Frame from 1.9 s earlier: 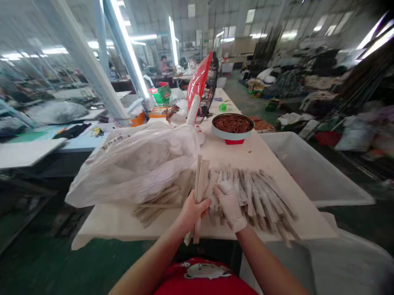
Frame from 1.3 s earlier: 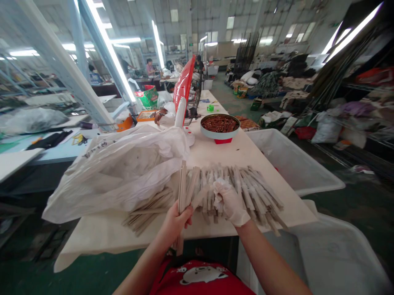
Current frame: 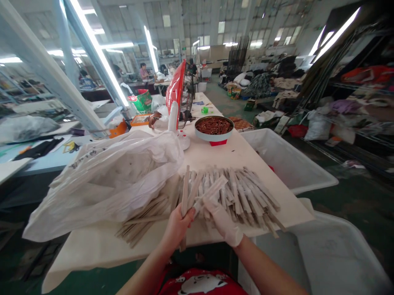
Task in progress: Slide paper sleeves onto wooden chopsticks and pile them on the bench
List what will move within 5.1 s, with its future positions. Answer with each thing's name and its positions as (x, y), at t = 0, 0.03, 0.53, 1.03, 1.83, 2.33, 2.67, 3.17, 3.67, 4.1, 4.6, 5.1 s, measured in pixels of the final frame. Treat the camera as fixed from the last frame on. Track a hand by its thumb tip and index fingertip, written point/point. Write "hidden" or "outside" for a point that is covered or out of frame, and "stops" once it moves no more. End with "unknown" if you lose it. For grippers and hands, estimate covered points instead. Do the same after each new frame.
bundle of wooden chopsticks: (185, 205) (185, 205) (204, 193) (196, 200) (171, 220) (178, 209) (187, 204) (199, 195) (198, 203) (181, 214) (193, 217) (186, 213)
bunch of thin white sleeves: (207, 208) (214, 208) (232, 203) (210, 207) (217, 190) (197, 211) (202, 205) (221, 205) (216, 199) (211, 195) (222, 189) (231, 182)
pair of wooden chopsticks: hidden hidden hidden hidden (192, 212) (207, 192) (208, 186) hidden hidden hidden hidden hidden
pair of wooden chopsticks: hidden hidden hidden hidden hidden hidden hidden hidden hidden hidden (203, 215) (210, 204)
left hand: (195, 209)/(192, 213) (196, 210)/(193, 214) (209, 193)/(208, 192) (207, 206)/(202, 204) (179, 227)/(178, 229) (184, 209)/(184, 209) (193, 209)/(191, 212) (205, 200)/(205, 200) (205, 207)/(204, 207) (186, 217)/(189, 224) (199, 219)/(198, 229) (197, 218)/(194, 223)
right hand: (208, 193)/(200, 196) (211, 192)/(202, 195) (233, 186)/(226, 187) (211, 196)/(205, 200) (209, 192)/(209, 195) (193, 206)/(193, 212) (208, 194)/(200, 199) (222, 194)/(216, 194) unknown

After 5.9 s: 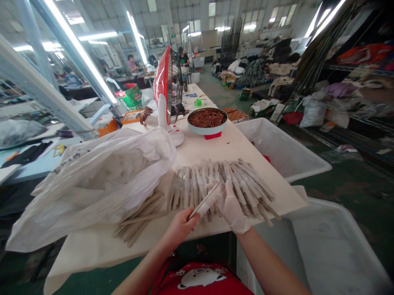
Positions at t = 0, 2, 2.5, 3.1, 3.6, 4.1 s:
bundle of wooden chopsticks: (197, 210) hidden (109, 195) (138, 209) (172, 226) (180, 212)
thin white sleeve: hidden (107, 178) (121, 218) (166, 205) (194, 186) (197, 187)
right hand: (217, 188)/(203, 187) (100, 175)/(107, 179) (116, 224)/(122, 221) (162, 204)/(170, 209) (189, 185)/(190, 191) (182, 209)/(183, 213)

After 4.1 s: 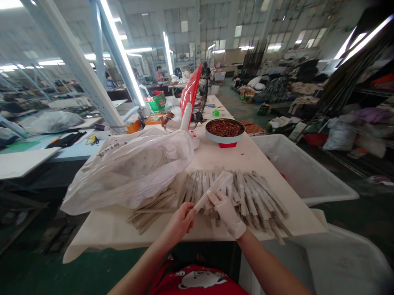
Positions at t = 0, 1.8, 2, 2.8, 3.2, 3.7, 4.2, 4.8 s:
bundle of wooden chopsticks: hidden hidden (150, 203) (140, 204) (142, 195) (178, 186) (192, 187) (189, 201)
thin white sleeve: hidden hidden hidden hidden (168, 164) (186, 205) (200, 205) (220, 184)
left hand: (196, 210)/(196, 212) (161, 224)/(162, 219) (147, 215)/(152, 209) (134, 214)/(138, 210) (140, 203)/(141, 206) (188, 192)/(185, 192) (196, 195)/(194, 196) (191, 210)/(190, 211)

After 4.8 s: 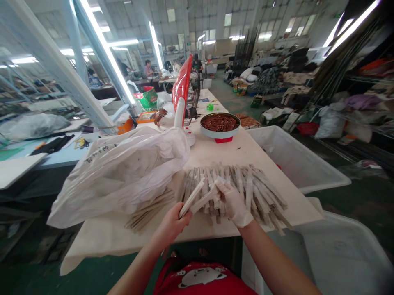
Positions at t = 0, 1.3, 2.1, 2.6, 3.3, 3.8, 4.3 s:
bundle of wooden chopsticks: (187, 205) (197, 202) (154, 218) (109, 215) (122, 187) (125, 175) (118, 179)
thin white sleeve: (219, 184) (216, 196) hidden hidden hidden hidden hidden
bunch of thin white sleeves: hidden hidden hidden hidden (151, 176) (148, 183) (144, 183)
pair of wooden chopsticks: (203, 201) (213, 198) hidden hidden hidden hidden hidden
left hand: (189, 214)/(188, 216) (201, 207)/(200, 210) (162, 217)/(161, 225) (113, 217)/(119, 221) (126, 189)/(130, 186) (132, 178)/(132, 181) (126, 177)/(126, 179)
right hand: (217, 182)/(215, 188) (211, 199)/(199, 200) (222, 174)/(226, 169) unknown

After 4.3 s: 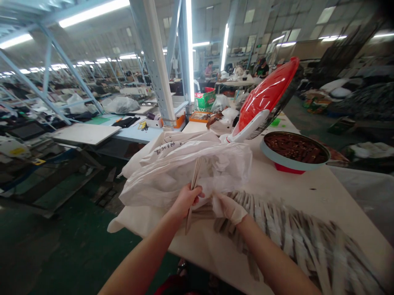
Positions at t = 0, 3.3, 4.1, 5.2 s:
bundle of wooden chopsticks: (193, 188) (309, 271) (300, 284) (293, 280)
bunch of thin white sleeves: (215, 203) outside outside outside
left hand: (201, 190)/(200, 190) (327, 294)/(314, 290) outside outside/(296, 294)
right hand: (213, 195)/(210, 196) (369, 288)/(334, 271) (393, 286)/(386, 294) (351, 293)/(340, 286)

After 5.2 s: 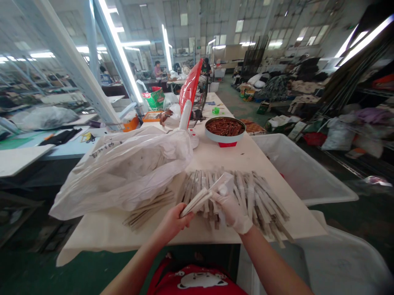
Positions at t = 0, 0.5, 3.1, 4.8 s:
bundle of wooden chopsticks: (190, 206) (197, 198) (193, 208) (209, 198)
pair of wooden chopsticks: (209, 193) (215, 183) hidden hidden
left hand: (195, 213)/(193, 214) (200, 206)/(196, 212) (200, 213)/(196, 214) (211, 189)/(212, 191)

